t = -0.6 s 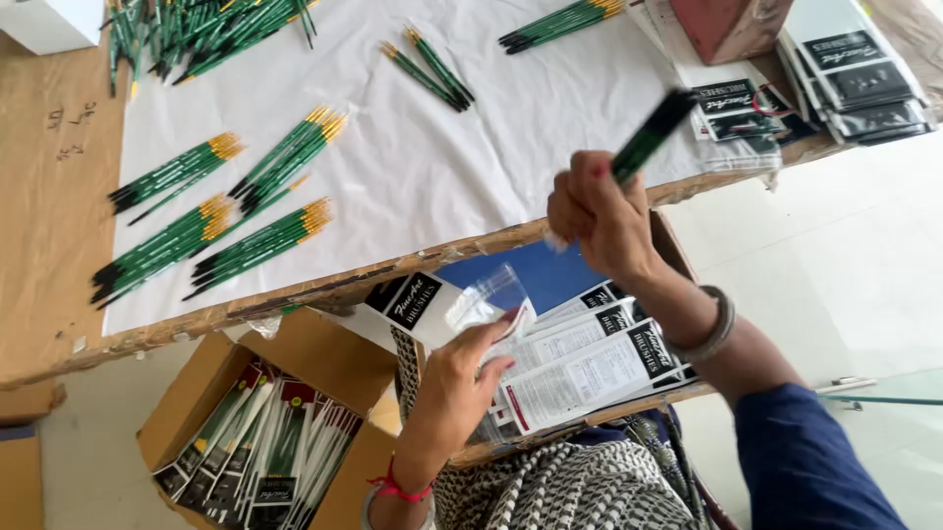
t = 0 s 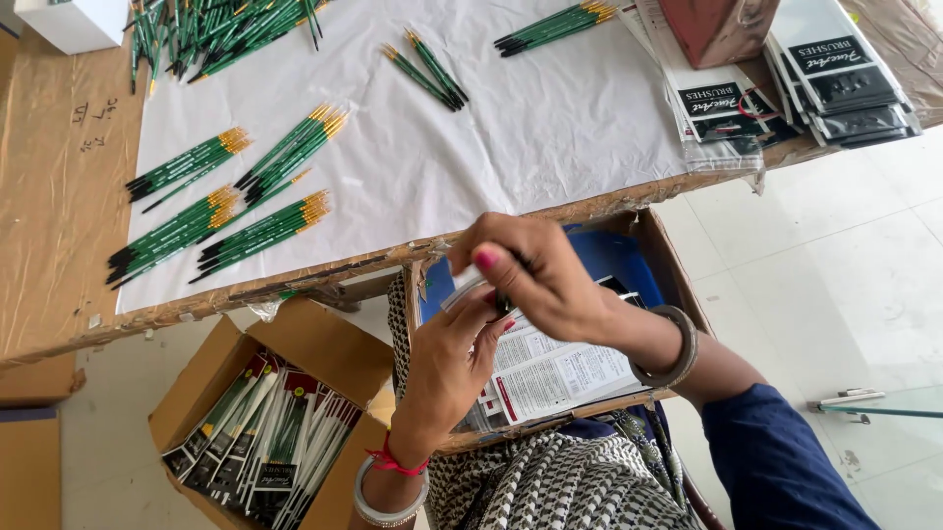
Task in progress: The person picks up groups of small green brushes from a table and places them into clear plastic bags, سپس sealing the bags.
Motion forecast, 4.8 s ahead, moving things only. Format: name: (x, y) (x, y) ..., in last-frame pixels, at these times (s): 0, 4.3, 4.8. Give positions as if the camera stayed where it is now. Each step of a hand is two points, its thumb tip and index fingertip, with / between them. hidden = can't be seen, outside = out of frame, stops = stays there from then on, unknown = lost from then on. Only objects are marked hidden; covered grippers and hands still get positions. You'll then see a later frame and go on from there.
clear plastic bags with printed cards: (486, 324) (549, 354) (549, 354)

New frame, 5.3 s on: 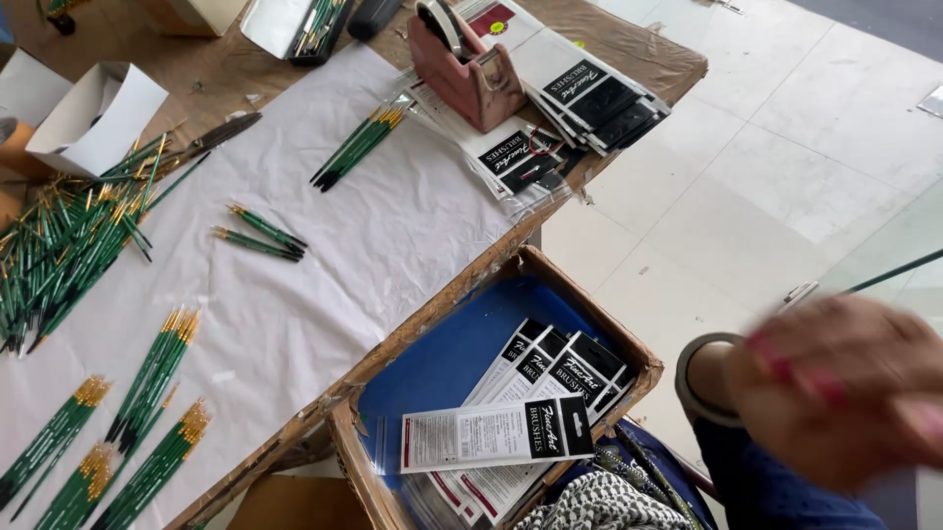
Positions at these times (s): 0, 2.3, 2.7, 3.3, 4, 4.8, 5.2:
bunch of green brushes: (155, 471) (155, 471) (155, 471) (155, 471) (155, 471) (149, 467) (166, 446)
clear plastic bags with printed cards: hidden hidden (420, 291) (412, 424) (401, 490) (391, 506) (390, 502)

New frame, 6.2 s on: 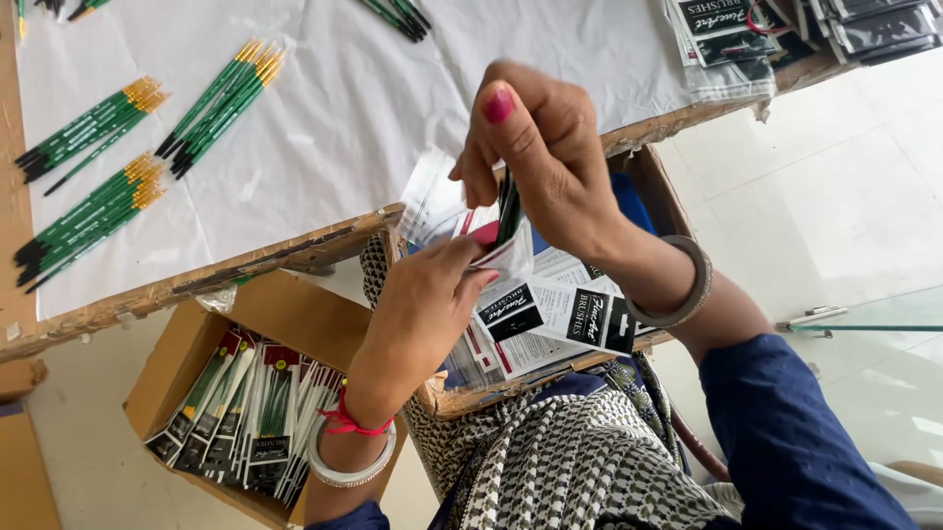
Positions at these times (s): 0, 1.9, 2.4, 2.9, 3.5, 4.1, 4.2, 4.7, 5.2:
bunch of green brushes: hidden outside outside outside (530, 229) hidden hidden hidden hidden
clear plastic bags with printed cards: (483, 265) hidden hidden (496, 281) (467, 259) (449, 253) (462, 264) (587, 278) (587, 278)
right hand: (488, 124)/(478, 169) outside outside (590, 7)/(587, 48) (450, 146)/(460, 179) (492, 284)/(475, 240) (513, 291)/(494, 262) (703, 139)/(723, 108) (770, 61)/(819, 10)

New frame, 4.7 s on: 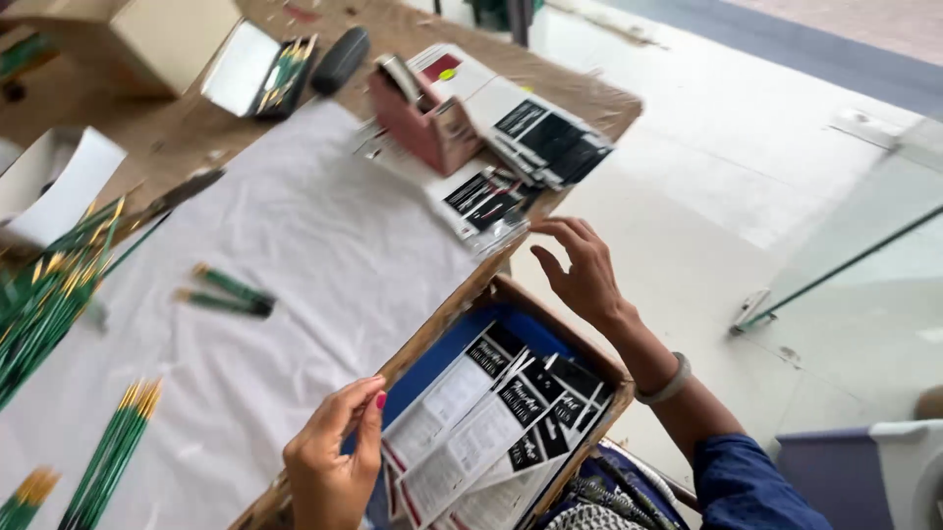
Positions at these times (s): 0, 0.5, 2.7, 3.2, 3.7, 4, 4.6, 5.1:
clear plastic bags with printed cards: hidden (497, 101) hidden hidden (443, 502) (419, 499) (399, 512) (381, 499)
left hand: (381, 391)/(376, 373) (547, 144)/(535, 121) unknown
right hand: (528, 257)/(527, 232) (543, 186)/(549, 148) unknown

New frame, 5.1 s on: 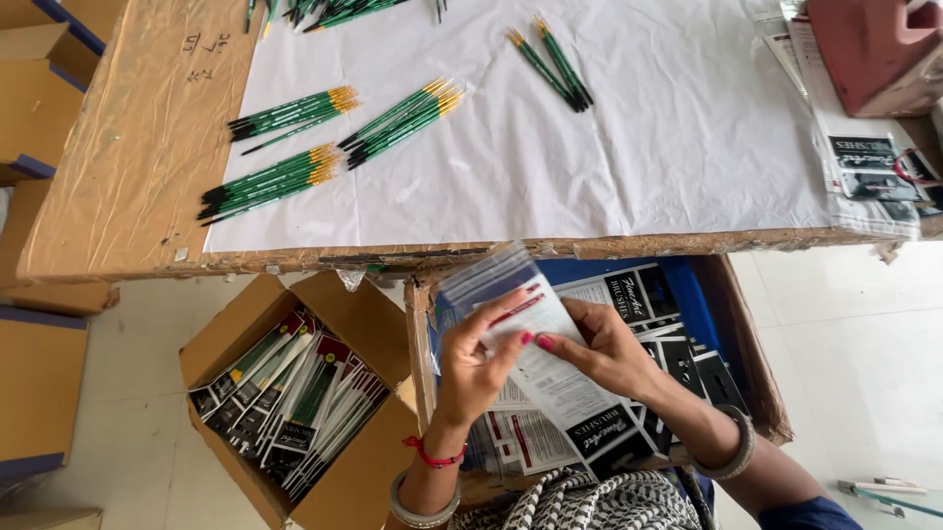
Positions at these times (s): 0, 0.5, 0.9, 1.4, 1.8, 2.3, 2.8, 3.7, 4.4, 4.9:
bunch of green brushes: (401, 122) (401, 122) (403, 133) (453, 139) (436, 91) (701, 233) hidden hidden hidden hidden
bunch of green brushes: (268, 184) (268, 184) (268, 184) (268, 184) (268, 184) (268, 184) (268, 184) (268, 184) (262, 207) (324, 195)
clear plastic bags with printed cards: (553, 365) (565, 378) (572, 374) (564, 369) (562, 368) (542, 326) (524, 305) (464, 321) (483, 367) (531, 371)
left hand: (528, 345)/(523, 311) (548, 373)/(548, 361) (546, 378)/(547, 359) (540, 371)/(543, 357) (523, 365)/(524, 354) (543, 339)/(538, 313) (548, 327)/(527, 317) (497, 352)/(491, 322) (480, 397)/(481, 372) (507, 415)/(504, 405)
right hand: (546, 342)/(538, 327) (506, 280)/(507, 285) (417, 152)/(389, 118) (444, 151)/(445, 141) (449, 116)/(463, 100) (689, 237)/(634, 268) (552, 269)/(533, 272) (508, 303)/(506, 292) (264, 226)/(263, 182) (338, 202)/(357, 200)

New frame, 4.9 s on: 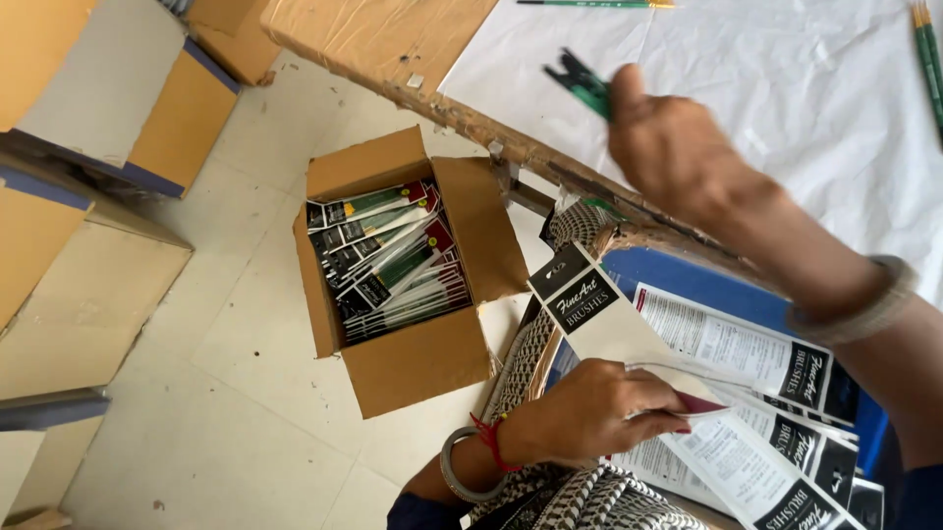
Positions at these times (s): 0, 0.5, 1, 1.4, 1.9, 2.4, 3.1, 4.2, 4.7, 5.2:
bunch of green brushes: (601, 97) outside outside hidden hidden hidden hidden hidden hidden hidden
clear plastic bags with printed cards: (663, 383) (696, 369) (787, 342) (826, 344) (812, 456) (772, 399) (808, 365) hidden hidden hidden
left hand: (681, 436)/(674, 422) (762, 388)/(787, 367) outside outside (734, 347)/(731, 309) (702, 421)/(764, 410) (841, 449)/(863, 429) outside outside outside
right hand: (621, 113)/(632, 121) outside outside outside (854, 413)/(876, 378) (914, 503)/(942, 499) outside unknown

